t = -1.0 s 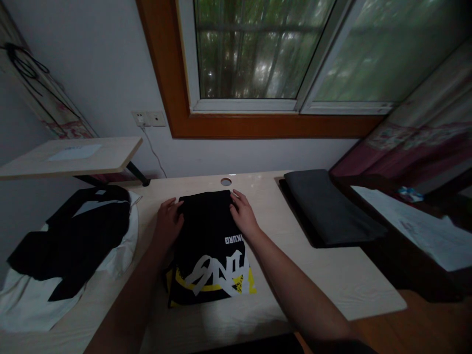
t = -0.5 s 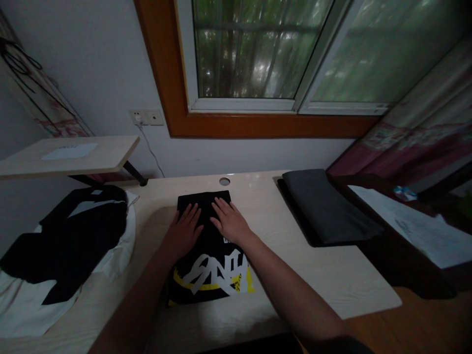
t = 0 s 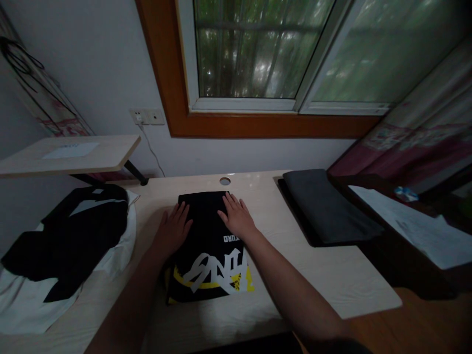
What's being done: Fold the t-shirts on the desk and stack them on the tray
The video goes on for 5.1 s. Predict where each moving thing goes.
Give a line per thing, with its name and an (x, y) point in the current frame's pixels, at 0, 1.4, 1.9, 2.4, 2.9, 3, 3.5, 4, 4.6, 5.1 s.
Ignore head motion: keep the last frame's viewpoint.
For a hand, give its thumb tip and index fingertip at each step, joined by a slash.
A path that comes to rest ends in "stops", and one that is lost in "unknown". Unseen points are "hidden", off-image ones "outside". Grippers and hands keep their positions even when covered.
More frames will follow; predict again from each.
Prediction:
black t-shirt with white and yellow print: (207, 243) (208, 243) (207, 243) (207, 243) (207, 244) (206, 244) (206, 243) (206, 244) (206, 244) (207, 261)
left hand: (190, 222)/(189, 208) (179, 219)/(180, 207) (179, 220)/(181, 207) (179, 219)/(181, 207) (177, 222)/(186, 206) (177, 222)/(187, 207) (177, 221)/(184, 207) (177, 221)/(184, 207) (177, 224)/(190, 212) (180, 222)/(187, 222)
right hand: (219, 212)/(223, 197) (224, 210)/(223, 197) (231, 211)/(223, 203) (230, 211)/(225, 211) (227, 210)/(223, 207) (226, 211)/(223, 207) (227, 210)/(223, 206) (227, 210)/(223, 206) (229, 212)/(223, 207) (228, 213)/(225, 216)

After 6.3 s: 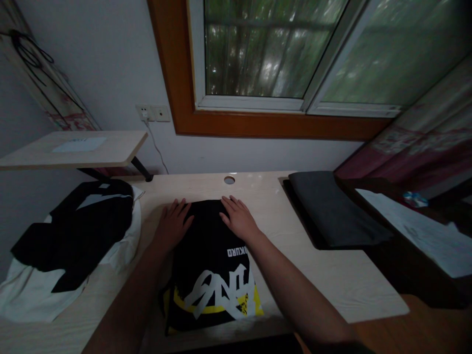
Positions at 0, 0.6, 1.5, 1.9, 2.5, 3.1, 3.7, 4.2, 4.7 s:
black t-shirt with white and yellow print: (210, 260) (211, 259) (211, 258) (209, 243) (210, 240) (211, 236) (211, 236) (212, 237) (214, 240)
left hand: (191, 218)/(190, 205) (191, 217)/(193, 208) (198, 226)/(203, 224) (197, 224)/(200, 210) (194, 223)/(200, 210) (190, 220)/(194, 209) (185, 231)/(186, 211) (190, 233)/(185, 209) (198, 233)/(187, 205)
right hand: (222, 214)/(221, 200) (232, 212)/(225, 213) (226, 211)/(225, 213) (228, 210)/(225, 202) (230, 208)/(228, 200) (235, 207)/(233, 198) (242, 226)/(238, 212) (238, 234)/(232, 220) (238, 234)/(232, 222)

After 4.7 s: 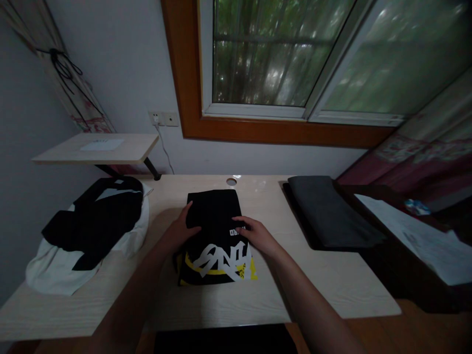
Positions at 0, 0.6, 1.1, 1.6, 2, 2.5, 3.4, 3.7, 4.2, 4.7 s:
black t-shirt with white and yellow print: (215, 235) (215, 222) (215, 215) (214, 224) (215, 229) (218, 238) (220, 244) (219, 243) (219, 240) (218, 239)
left hand: (200, 227)/(191, 202) (200, 206)/(190, 183) (195, 228)/(195, 206) (196, 225)/(184, 207) (197, 229)/(185, 209) (201, 240)/(191, 213) (199, 226)/(198, 209) (197, 224)/(196, 208) (189, 220)/(191, 210) (185, 219)/(191, 213)
right hand: (237, 230)/(232, 219) (243, 208)/(240, 200) (248, 229)/(243, 225) unknown

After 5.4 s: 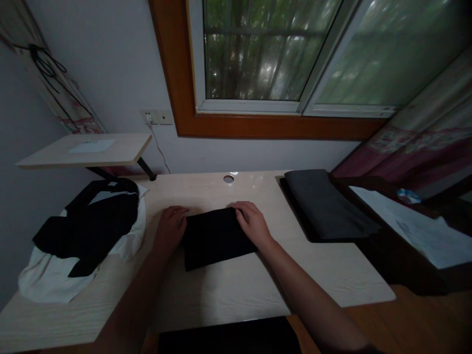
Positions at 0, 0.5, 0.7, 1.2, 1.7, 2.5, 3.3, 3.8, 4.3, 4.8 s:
black t-shirt with white and yellow print: (218, 237) (216, 238) (218, 238) (219, 237) (217, 235) (214, 223) (225, 237) (225, 238) (219, 242) (216, 235)
left hand: (184, 218)/(191, 210) (204, 228)/(204, 215) (195, 228)/(197, 214) (198, 237)/(200, 223) (226, 251)/(238, 236) (215, 239)/(223, 230) (213, 217)/(217, 216) (217, 232)/(204, 210) (206, 231)/(208, 216) (210, 219)/(212, 206)
right hand: (238, 212)/(231, 208) (219, 229)/(216, 211) (228, 223)/(224, 208) (252, 230)/(245, 213) (254, 233)/(245, 221) (253, 232)/(246, 222) (250, 236)/(240, 226) (244, 226)/(247, 209) (237, 220)/(233, 209) (220, 217)/(219, 204)

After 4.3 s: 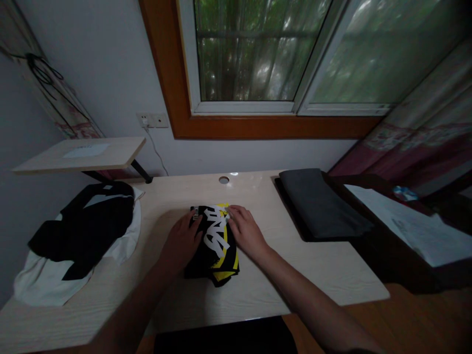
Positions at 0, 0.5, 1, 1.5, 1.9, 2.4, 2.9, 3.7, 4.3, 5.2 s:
black t-shirt with white and yellow print: (212, 243) (210, 236) (209, 233) (211, 232) (211, 233) (211, 232) (211, 233) (215, 240) (213, 242) (293, 201)
left hand: (200, 232)/(202, 217) (204, 220)/(207, 207) (203, 217)/(205, 205) (215, 235)/(216, 219) (203, 246)/(207, 226) (186, 239)/(188, 222) (190, 216)/(184, 204) (201, 210)/(194, 195) (196, 209)/(193, 193) (201, 211)/(199, 196)
right hand: (230, 221)/(226, 209) (214, 218)/(213, 205) (212, 230)/(215, 214) (220, 233)/(221, 214) (225, 232)/(226, 213) (233, 222)/(231, 213) (229, 229)/(226, 219) (229, 227)/(231, 216) (226, 231)/(219, 227) (296, 187)/(292, 181)

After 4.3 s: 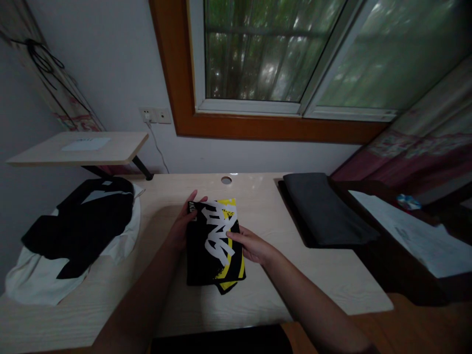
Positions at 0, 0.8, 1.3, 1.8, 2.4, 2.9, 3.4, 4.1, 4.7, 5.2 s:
black t-shirt with white and yellow print: (215, 245) (298, 205) (311, 204) (322, 203) (321, 204) hidden hidden (320, 205) (324, 206) (324, 208)
left hand: (198, 209)/(195, 193) (203, 212)/(201, 196) (204, 212)/(205, 198) (206, 214)/(209, 203) (207, 214)/(210, 206) (207, 215)/(210, 207) (208, 215)/(210, 208) (208, 215)/(210, 208) (208, 215)/(211, 209) (204, 213)/(206, 206)
right hand: (228, 234)/(220, 229) (302, 192)/(298, 185) unknown

